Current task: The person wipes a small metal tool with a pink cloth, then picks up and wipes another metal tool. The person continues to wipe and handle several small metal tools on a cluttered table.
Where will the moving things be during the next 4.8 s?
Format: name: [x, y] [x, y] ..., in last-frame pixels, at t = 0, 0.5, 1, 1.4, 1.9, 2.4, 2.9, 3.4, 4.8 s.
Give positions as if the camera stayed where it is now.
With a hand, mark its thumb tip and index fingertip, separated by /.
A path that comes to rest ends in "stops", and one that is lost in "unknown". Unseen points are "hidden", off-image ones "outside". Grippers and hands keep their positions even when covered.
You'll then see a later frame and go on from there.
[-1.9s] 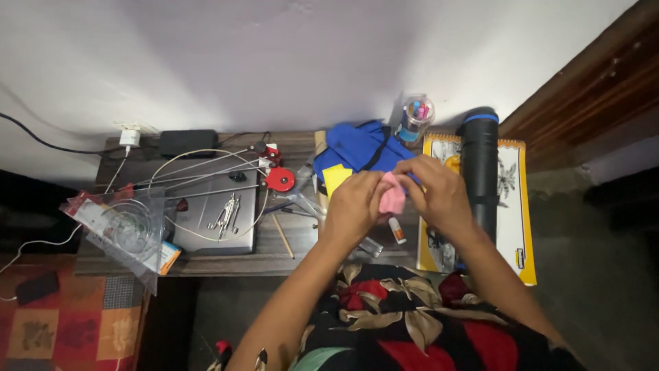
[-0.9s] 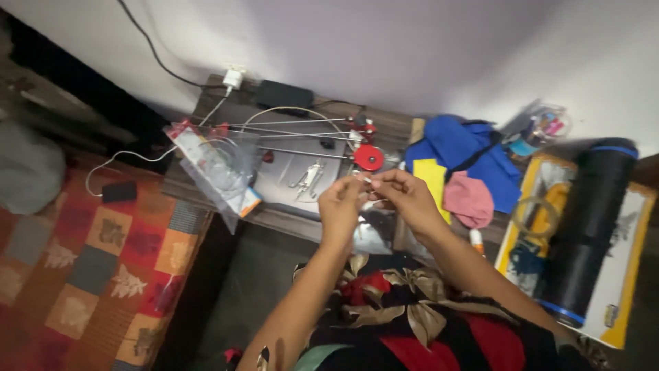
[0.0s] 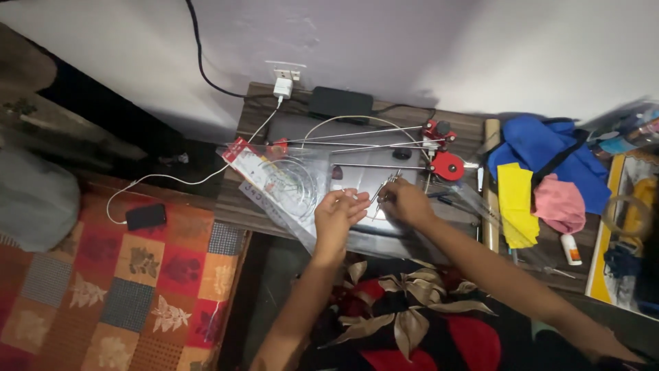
small metal ring fitting: [349, 193] [350, 190] [344, 186] [353, 188] [394, 174] [453, 158] [463, 160] [454, 162] [450, 170]
metal drawing compass: [391, 191] [391, 198] [399, 198] [402, 197] [441, 176] [473, 179] [484, 173] [473, 174] [485, 178]
left hand: [349, 195]/[354, 193] [348, 191]/[354, 191] [346, 189]/[351, 189] [354, 190]/[359, 189] [385, 177]/[394, 171] [440, 168]/[443, 155] [453, 171]/[457, 156] [443, 169]/[447, 155] [434, 174]/[441, 164]
right hand: [383, 205]/[382, 196] [383, 189]/[401, 190] [402, 191]/[418, 189] [404, 190]/[412, 192] [450, 158]/[429, 159] [478, 172]/[449, 137] [480, 188]/[456, 148] [474, 185]/[446, 150] [480, 191]/[472, 160]

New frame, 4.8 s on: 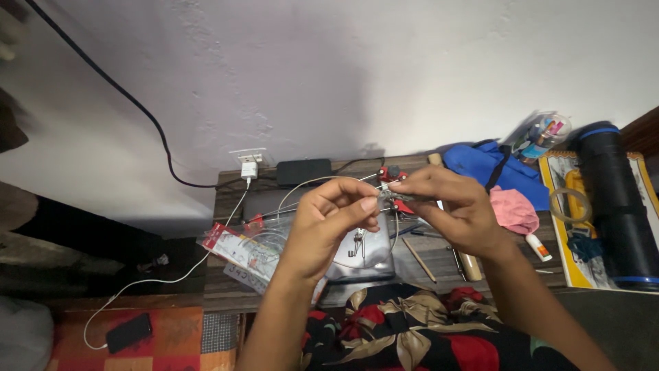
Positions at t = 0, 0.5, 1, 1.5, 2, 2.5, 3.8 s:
small metal ring fitting: [380, 197] [388, 204] [383, 186] [395, 189] [403, 193] [394, 192] [409, 202]
metal drawing compass: [403, 197] [406, 205] [413, 193] [409, 195] [410, 194] [404, 198] [416, 202]
left hand: [368, 203]/[373, 194] [377, 211]/[381, 201] [373, 192]/[377, 181] [389, 201]/[387, 196] [397, 213]/[399, 200] [388, 208]/[386, 191] [399, 214]/[400, 201]

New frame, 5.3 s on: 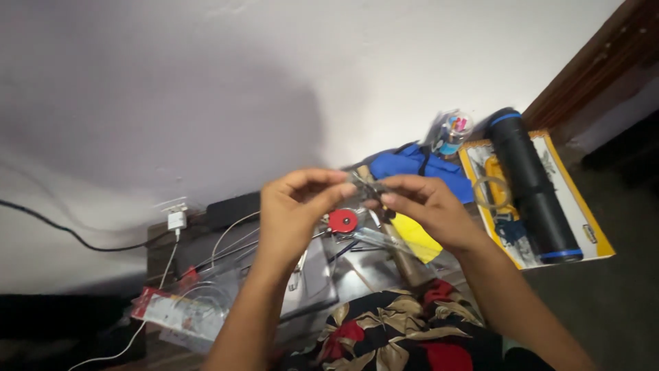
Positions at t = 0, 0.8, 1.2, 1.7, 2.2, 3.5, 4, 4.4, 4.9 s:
small metal ring fitting: [353, 182] [462, 175] [447, 163] [464, 146] [446, 155] [501, 159] [540, 149] [537, 139] [528, 142]
metal drawing compass: [371, 192] [464, 138] [470, 135] [451, 158] [455, 148] [478, 153] [503, 145] [500, 138] [499, 138]
left hand: [347, 189]/[345, 178] [453, 183]/[450, 171] [444, 176]/[439, 161] [455, 160]/[451, 141] [439, 171]/[434, 152] [489, 171]/[494, 157] [527, 166]/[533, 144] [524, 153]/[527, 130] [518, 155]/[518, 136]
right hand: [387, 199]/[372, 193] [477, 145]/[457, 144] [463, 158]/[457, 138] [459, 171]/[452, 153] [473, 151]/[464, 135] [481, 152]/[488, 146] [494, 151]/[514, 139] [493, 150]/[512, 133] [498, 139]/[518, 132]

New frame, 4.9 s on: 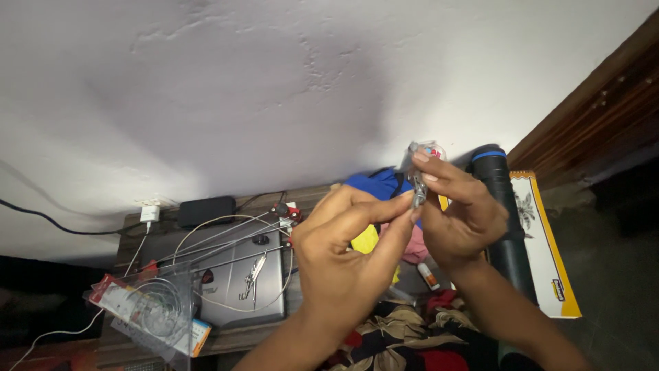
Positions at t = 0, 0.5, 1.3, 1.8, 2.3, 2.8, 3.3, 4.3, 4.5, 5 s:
small metal ring fitting: [417, 200] [415, 207] [412, 207] [422, 204] [414, 202] [421, 209] [413, 208] [344, 221] [304, 230] [226, 262]
metal drawing compass: [417, 181] [415, 183] [411, 189] [418, 187] [414, 185] [411, 180] [412, 182] [346, 208] [317, 214] [262, 247]
left hand: [409, 212]/[405, 194] [405, 218]/[406, 199] [403, 218]/[401, 201] [410, 216]/[409, 196] [402, 216]/[403, 194] [409, 221]/[410, 204] [403, 219]/[402, 199] [338, 232]/[335, 216] [299, 244]/[299, 234] [218, 269]/[226, 261]
right hand: [419, 182]/[433, 179] [418, 183]/[429, 183] [418, 185]/[421, 184] [407, 203]/[429, 188] [397, 191]/[421, 182] [395, 197]/[419, 185] [392, 192]/[417, 186] [354, 206]/[358, 203] [328, 216]/[332, 206] [272, 251]/[274, 243]

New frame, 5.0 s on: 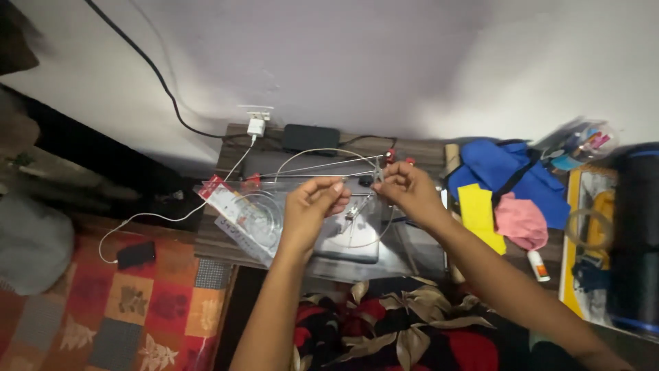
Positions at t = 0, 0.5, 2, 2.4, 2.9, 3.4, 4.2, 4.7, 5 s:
small metal ring fitting: [344, 182] [336, 212] [339, 203] [373, 158] [465, 140] [598, 131] outside [644, 135] [626, 119]
metal drawing compass: [378, 178] [337, 213] [349, 213] [349, 213] [349, 213] [349, 213] [349, 213] hidden hidden
second metal drawing compass: [352, 215] hidden [366, 218] [388, 182] [463, 154] [570, 145] [600, 155] [593, 154] [593, 140]
left hand: [338, 187]/[341, 182] [334, 212]/[337, 212] [336, 202]/[341, 202] [362, 164]/[368, 151] [449, 146]/[455, 130] [578, 137]/[591, 122] [644, 138]/[655, 123] [628, 134]/[627, 127] [615, 117]/[615, 111]
right hand: [379, 186]/[381, 180] [342, 217]/[340, 211] [365, 212]/[374, 213] [393, 177]/[391, 167] [464, 166]/[471, 152] [566, 158]/[579, 145] [599, 163]/[621, 152] [596, 162]/[615, 150] [599, 154]/[615, 141]

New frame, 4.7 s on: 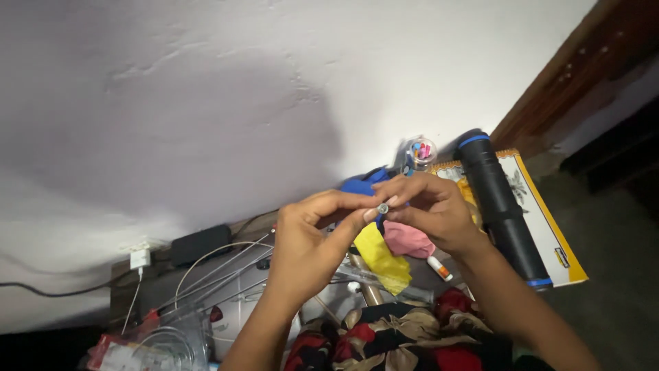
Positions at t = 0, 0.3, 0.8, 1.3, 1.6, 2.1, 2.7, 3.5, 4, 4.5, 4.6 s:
small metal ring fitting: [382, 208] [363, 202] [345, 194] [345, 199] [347, 209] [337, 198] [335, 181] [356, 191] [345, 185] [357, 197] [356, 197]
second metal drawing compass: [387, 210] [380, 201] [362, 202] [358, 207] [359, 215] [351, 213] [360, 193] [371, 202] [382, 204] [377, 204] [376, 204]
left hand: [369, 213]/[372, 203] [351, 207]/[357, 196] [335, 207]/[337, 195] [334, 211]/[335, 196] [334, 219]/[338, 207] [324, 205]/[331, 194] [324, 190]/[329, 178] [347, 203]/[345, 189] [335, 197]/[336, 186] [349, 203]/[353, 193] [346, 200]/[350, 191]
right hand: [394, 215]/[397, 205] [390, 210]/[393, 199] [370, 210]/[371, 195] [368, 210]/[370, 197] [368, 217]/[368, 205] [360, 219]/[348, 196] [369, 208]/[360, 186] [379, 199]/[363, 188] [379, 191]/[365, 200] [367, 203]/[357, 211] [366, 204]/[354, 210]

